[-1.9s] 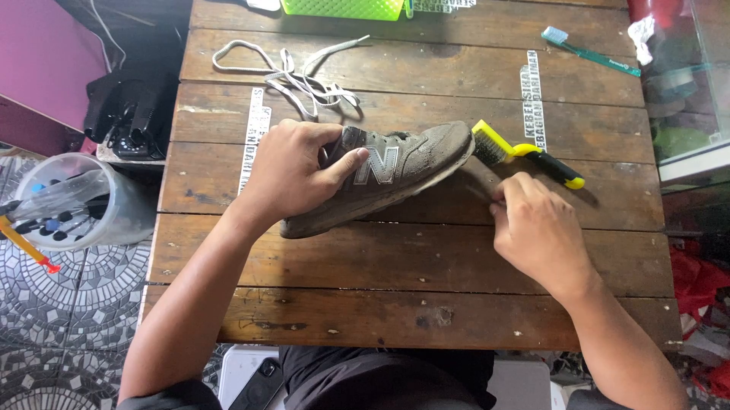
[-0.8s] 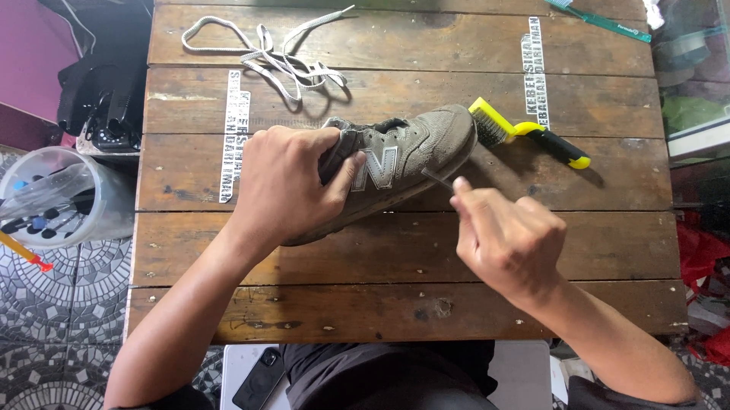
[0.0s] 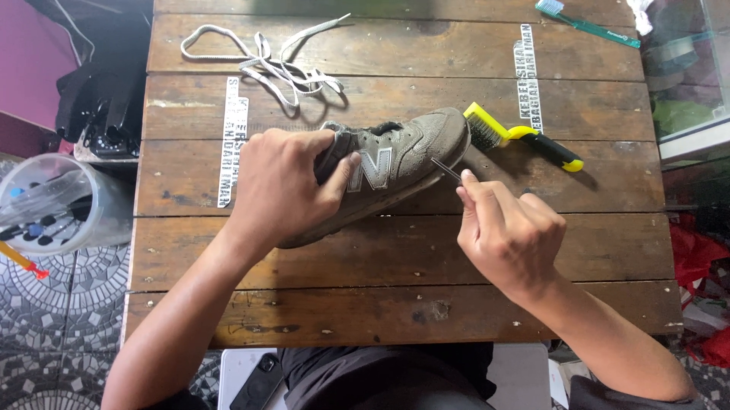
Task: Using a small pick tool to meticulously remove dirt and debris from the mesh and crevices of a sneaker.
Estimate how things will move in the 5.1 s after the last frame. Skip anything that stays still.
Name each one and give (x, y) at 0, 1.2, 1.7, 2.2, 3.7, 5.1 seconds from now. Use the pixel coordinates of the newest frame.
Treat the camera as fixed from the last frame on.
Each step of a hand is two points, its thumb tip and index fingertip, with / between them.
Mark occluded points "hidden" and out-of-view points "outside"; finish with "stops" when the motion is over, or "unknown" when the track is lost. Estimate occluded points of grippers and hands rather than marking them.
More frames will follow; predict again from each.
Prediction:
metal pick tool with black handle: (457, 177) (454, 168) (435, 173) (435, 178) (472, 165) (468, 178)
right hand: (465, 183)/(465, 181) (459, 173)/(463, 169) (448, 177)/(445, 174) (446, 180)/(443, 182) (488, 167)/(484, 170) (479, 183)/(480, 187)

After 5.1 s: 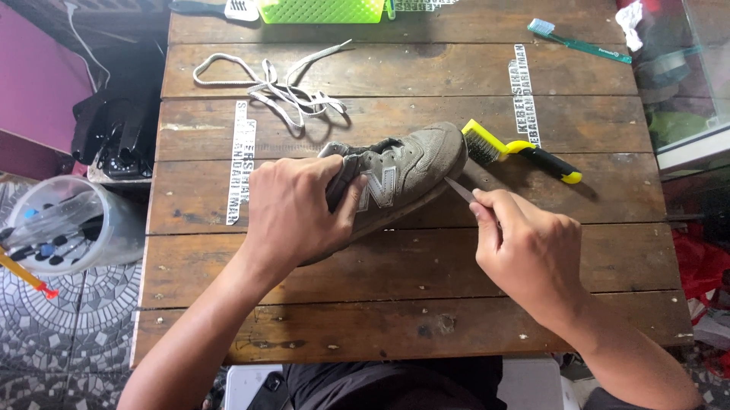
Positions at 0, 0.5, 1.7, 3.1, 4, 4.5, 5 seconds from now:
metal pick tool with black handle: (469, 196) (460, 204) (460, 206) (448, 202) (436, 206) (430, 210) (415, 220)
left hand: (354, 187)/(331, 194) (353, 186)/(330, 197) (357, 189)/(333, 197) (345, 223)/(307, 218) (368, 217)/(326, 222) (367, 214)/(325, 217) (366, 211)/(324, 216)
right hand: (479, 201)/(480, 204) (468, 211)/(472, 212) (466, 215)/(469, 217) (455, 207)/(460, 212) (445, 213)/(447, 213) (438, 215)/(441, 217) (422, 228)/(423, 228)

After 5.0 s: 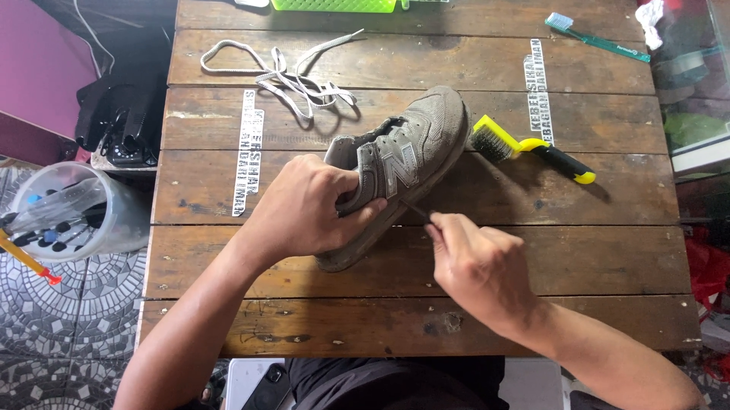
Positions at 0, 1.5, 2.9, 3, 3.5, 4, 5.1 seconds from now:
grey sneaker: (394, 174) (396, 175) (394, 174) (394, 174) (395, 174) (390, 172) (375, 163)
metal pick tool with black handle: (427, 216) (434, 212) (407, 245) (426, 223) (485, 168) (440, 183) (455, 160)
left hand: (377, 206)/(334, 209) (379, 209)/(335, 211) (377, 206)/(332, 210) (378, 206)/(333, 211) (373, 199)/(327, 208) (370, 199)/(329, 208) (365, 180)/(322, 152)
right hand: (433, 225)/(434, 224) (439, 221)/(439, 225) (418, 250)/(417, 258) (436, 228)/(438, 237) (492, 180)/(496, 182) (446, 189)/(448, 193) (460, 165)/(460, 169)

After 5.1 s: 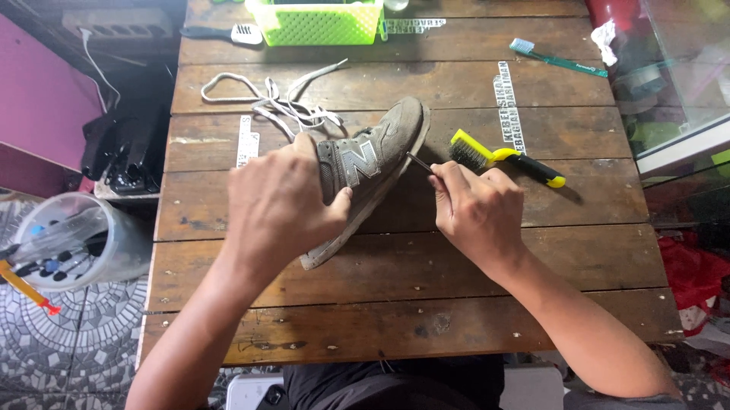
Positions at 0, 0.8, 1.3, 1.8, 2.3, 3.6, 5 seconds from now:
grey sneaker: (358, 174) (365, 193) (373, 197) (373, 198) (368, 195) (368, 218) (369, 219)
metal pick tool with black handle: (430, 169) (453, 183) (430, 199) (437, 192) (454, 153) (419, 202) (437, 198)
left hand: (349, 189)/(310, 167) (388, 185)/(368, 177) (385, 192)/(378, 178) (391, 196)/(376, 168) (387, 191)/(387, 172) (384, 228)/(376, 210) (384, 227)/(381, 200)
right hand: (435, 173)/(436, 176) (458, 184)/(466, 192) (454, 206)/(437, 201) (478, 199)/(455, 196) (475, 125)/(482, 152) (441, 175)/(437, 201) (443, 183)/(445, 199)

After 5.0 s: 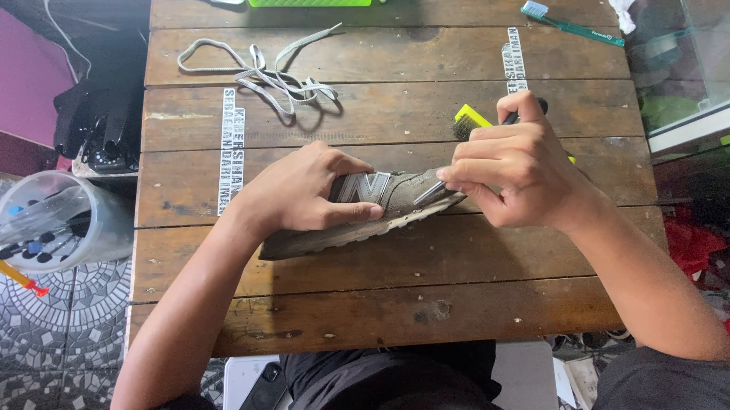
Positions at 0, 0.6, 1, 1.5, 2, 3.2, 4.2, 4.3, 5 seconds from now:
metal pick tool with black handle: (443, 183) (438, 174) (433, 182) (419, 203) (408, 203) (417, 205) (426, 197) (431, 202) (454, 190)
left hand: (384, 214)/(380, 184) (385, 214)/(371, 189) (385, 217)/(371, 188) (385, 215)/(374, 172) (385, 215)/(373, 199) (385, 216)/(377, 174) (386, 214)/(375, 180) (386, 217)/(376, 176) (386, 217)/(376, 174)
right hand: (450, 167)/(451, 184) (441, 158)/(449, 170) (438, 160)/(448, 178) (435, 178)/(431, 198) (434, 177)/(421, 197) (446, 179)/(432, 198) (442, 170)/(435, 192) (447, 176)/(442, 200) (462, 170)/(461, 188)

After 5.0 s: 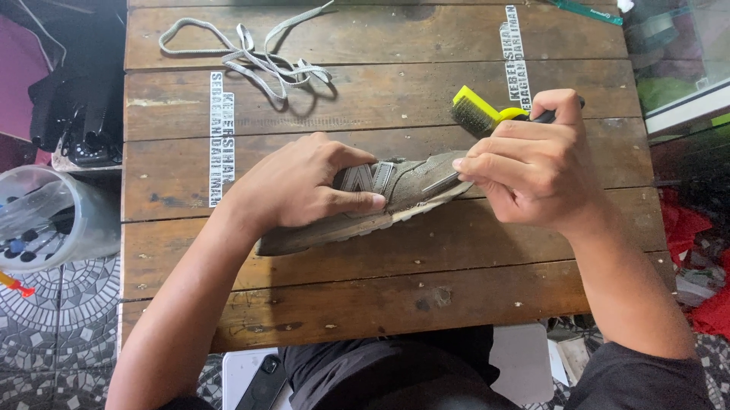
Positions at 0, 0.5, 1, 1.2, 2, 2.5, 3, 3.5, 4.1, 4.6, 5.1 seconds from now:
grey sneaker: (367, 197) (367, 197) (368, 196) (367, 198) (368, 199) (367, 197) (370, 202) (367, 196) (371, 202) (370, 202) (338, 131)
metal pick tool with black handle: (456, 175) (461, 177) (465, 176) (466, 176) (462, 175) (458, 179) (459, 186) (459, 182) (453, 187) (450, 189) (526, 111)
left hand: (386, 204)/(374, 160) (388, 204)/(369, 179) (389, 205)/(365, 179) (389, 206)/(372, 173) (393, 208)/(337, 190) (389, 205)/(365, 180) (393, 212)/(351, 194) (388, 203)/(373, 167) (389, 210)/(346, 194) (391, 210)/(349, 194) (359, 145)/(345, 163)
right hand: (465, 154)/(463, 173) (468, 155)/(467, 175) (474, 152)/(468, 170) (471, 156)/(472, 173) (470, 156)/(466, 173) (467, 157)/(462, 175) (479, 160)/(463, 186) (471, 153)/(481, 181) (462, 173)/(470, 186) (470, 163)/(460, 188) (529, 110)/(535, 106)

